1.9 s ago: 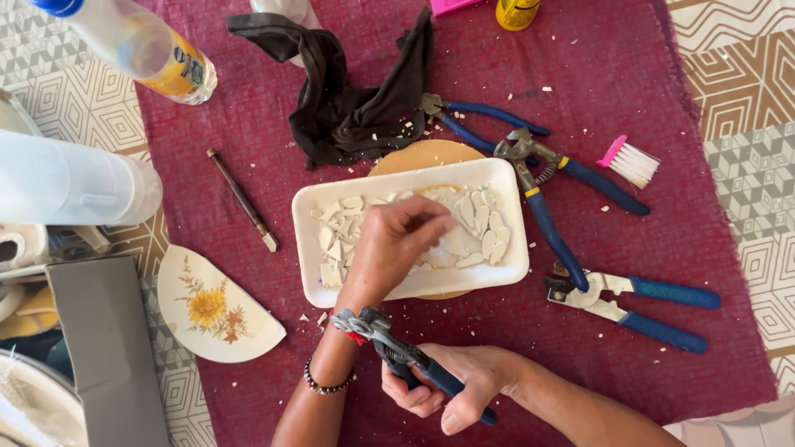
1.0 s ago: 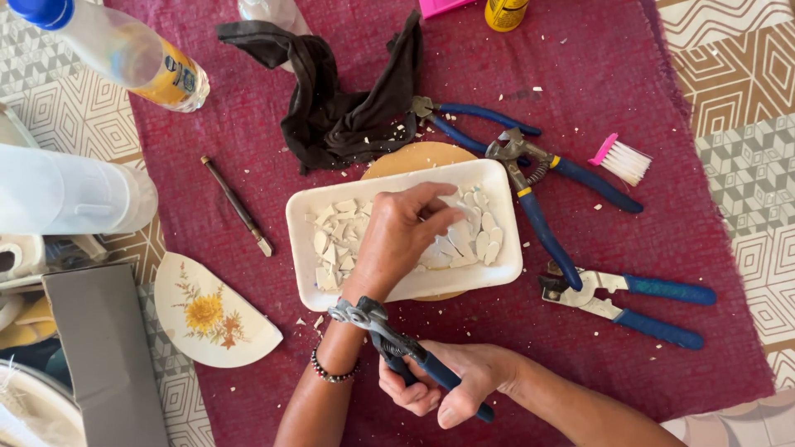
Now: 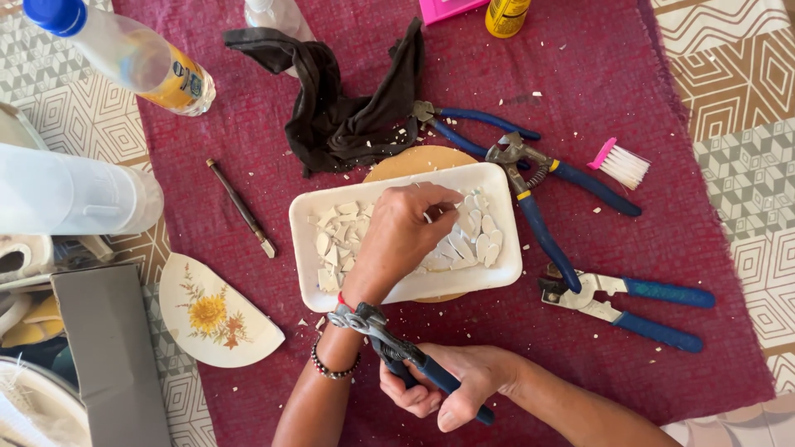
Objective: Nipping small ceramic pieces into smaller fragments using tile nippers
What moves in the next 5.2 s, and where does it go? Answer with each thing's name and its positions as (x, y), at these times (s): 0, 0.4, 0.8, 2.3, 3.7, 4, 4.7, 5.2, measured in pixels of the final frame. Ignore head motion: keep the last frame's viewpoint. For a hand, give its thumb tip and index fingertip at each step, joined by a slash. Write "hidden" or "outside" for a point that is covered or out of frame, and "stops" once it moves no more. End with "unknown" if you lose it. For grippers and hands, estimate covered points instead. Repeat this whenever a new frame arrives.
wheeled tile nippers with dark blue handles: (395, 349) (399, 345) (399, 346) (448, 264) (482, 228) (485, 221) (472, 226) (459, 235)
left hand: (449, 213)/(459, 205) (447, 228)/(479, 220) (438, 242)/(447, 207) (355, 297)/(338, 278) (387, 269)/(385, 247) (312, 253)/(325, 238) (286, 282)/(308, 279) (297, 286)/(309, 265)
right hand: (451, 418)/(422, 395) (451, 420)/(421, 393) (450, 418)/(421, 393) (458, 374)/(422, 326) (480, 339)/(441, 291) (488, 332)/(449, 286) (477, 342)/(437, 291) (461, 335)/(432, 304)

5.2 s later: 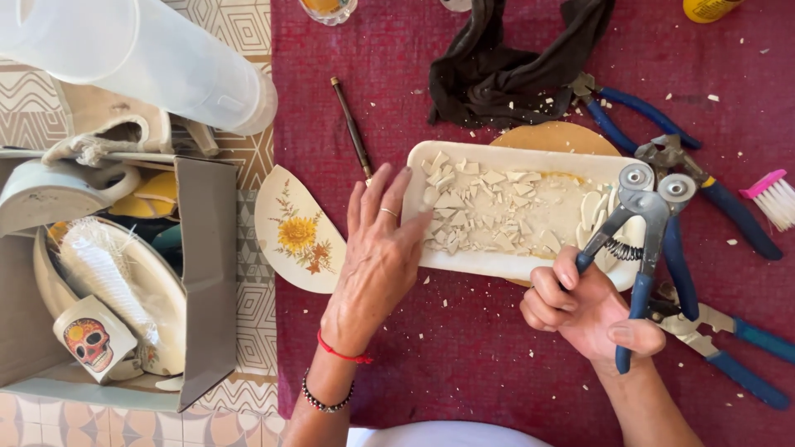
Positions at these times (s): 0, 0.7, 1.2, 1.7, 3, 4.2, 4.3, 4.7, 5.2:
wheeled tile nippers with dark blue handles: (638, 233) (624, 234) (617, 239) (616, 237) (539, 275) (495, 280) (494, 278) (492, 271) (489, 270)
small white ceramic shard: hidden hidden hidden (430, 232) (429, 219) (445, 215) (443, 212) stops
left hand: (409, 233)/(427, 216) (427, 224)/(418, 227) (435, 235)/(424, 231) (408, 204)/(416, 191) (429, 226)/(423, 192) (448, 219)/(447, 200) (447, 218)/(446, 203) (445, 213)/(444, 199) (444, 211)/(447, 200)
right hand: (613, 336)/(574, 294) (600, 339)/(565, 299) (593, 359)/(552, 297) (592, 353)/(553, 293) (527, 370)/(509, 330) (493, 347)/(479, 311) (494, 346)/(477, 309) (491, 338)/(481, 309) (484, 336)/(483, 310)

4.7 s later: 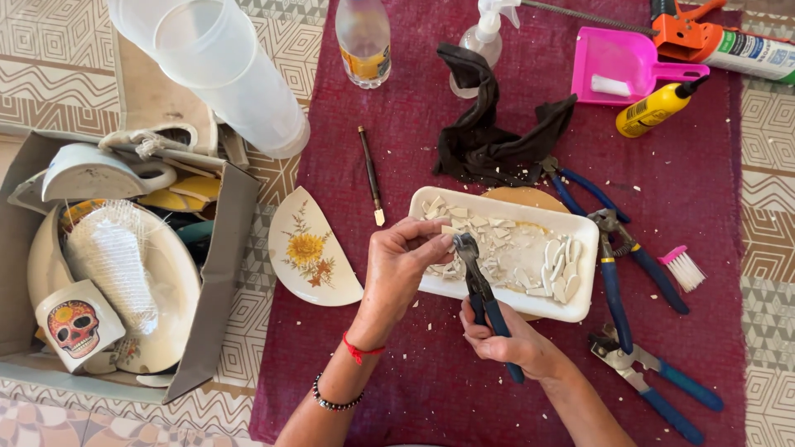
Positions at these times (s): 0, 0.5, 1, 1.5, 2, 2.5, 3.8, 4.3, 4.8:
wheeled tile nippers with dark blue handles: (481, 292) (479, 290) (477, 290) (472, 286) (475, 286) (475, 287) (478, 289) (477, 288) (492, 279)
right hand: (478, 347)/(468, 326) (472, 344)/(470, 326) (474, 343)/(470, 328) (466, 339)/(471, 327) (483, 349)/(468, 330) (483, 349)/(470, 330) (488, 351)/(475, 333) (474, 345)/(477, 334) (497, 338)/(486, 323)

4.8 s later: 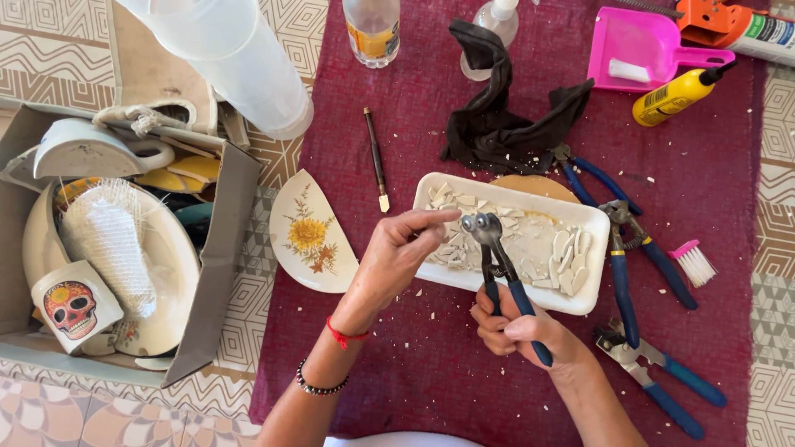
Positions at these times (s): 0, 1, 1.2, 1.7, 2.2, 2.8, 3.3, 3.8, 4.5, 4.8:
wheeled tile nippers with dark blue handles: (499, 269) (489, 280) (488, 280) (488, 280) (485, 279) (483, 279) (476, 280) (483, 275) stops
left hand: (443, 229)/(461, 216) (457, 232)/(457, 235) (456, 232)/(456, 235) (455, 233)/(455, 236) (453, 232)/(454, 236) (448, 229)/(451, 234) (442, 231)/(443, 235) (442, 235)/(441, 225) (450, 244)/(448, 237) (446, 246)/(447, 239)
right hand: (503, 330)/(492, 314) (501, 345)/(485, 326) (500, 344)/(485, 326) (502, 343)/(487, 327) (498, 344)/(482, 324) (494, 342)/(481, 326) (490, 336)/(478, 324) (496, 331)/(482, 321) (505, 339)/(485, 325) (501, 340)/(487, 325)

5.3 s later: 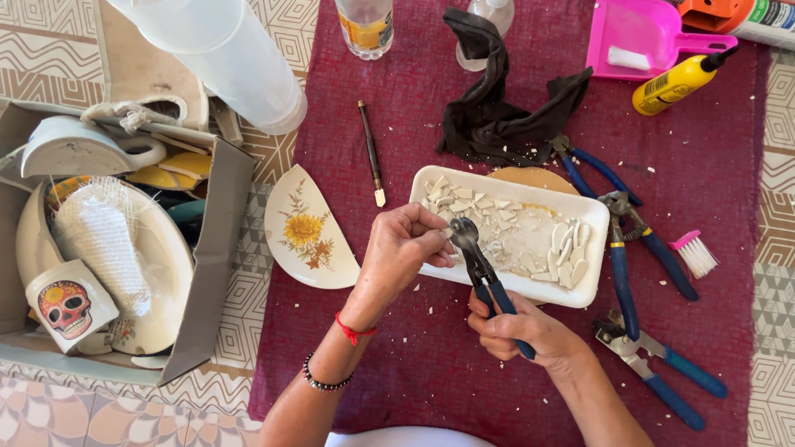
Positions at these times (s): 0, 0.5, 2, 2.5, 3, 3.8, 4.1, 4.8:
wheeled tile nippers with dark blue handles: (481, 272) (483, 273) (490, 276) (487, 276) (483, 277) (487, 276) (498, 274) (488, 278)
left hand: (441, 238)/(443, 230) (446, 236)/(443, 230) (459, 235)/(453, 228) (458, 232)/(451, 229) (447, 242)/(450, 235) (454, 244)/(457, 238) (451, 236)/(455, 236) (458, 233)/(457, 237)
right hand: (485, 327)/(486, 317) (497, 338)/(482, 319) (501, 344)/(481, 322) (495, 339)/(483, 323) (490, 339)/(482, 328) (483, 334)/(488, 323) (515, 336)/(487, 322) (503, 344)/(481, 329)

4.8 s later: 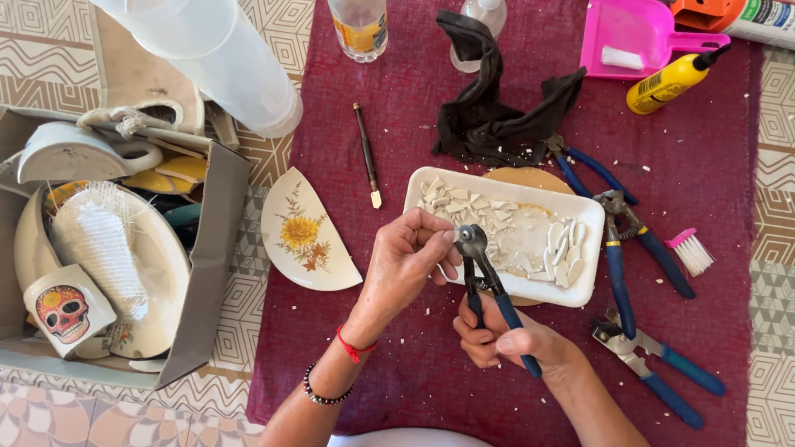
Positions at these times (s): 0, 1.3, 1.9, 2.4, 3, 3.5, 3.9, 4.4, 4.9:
wheeled tile nippers with dark blue handles: (482, 278) (499, 264) (485, 277) (484, 278) (481, 279) (482, 280) (479, 279) stops
left hand: (452, 233)/(451, 237) (441, 224)/(442, 224) (456, 239)/(457, 226) (454, 239)/(464, 225) (454, 240)/(464, 225) (456, 245)/(467, 229) (456, 242)/(466, 228) (456, 239)/(465, 229) (450, 236)/(457, 225)
right hand: (497, 343)/(476, 329) (509, 325)/(490, 311) (495, 353)/(468, 318) (499, 344)/(476, 325) (490, 348)/(474, 330) (487, 351)/(470, 331) (480, 348)/(466, 328) stops

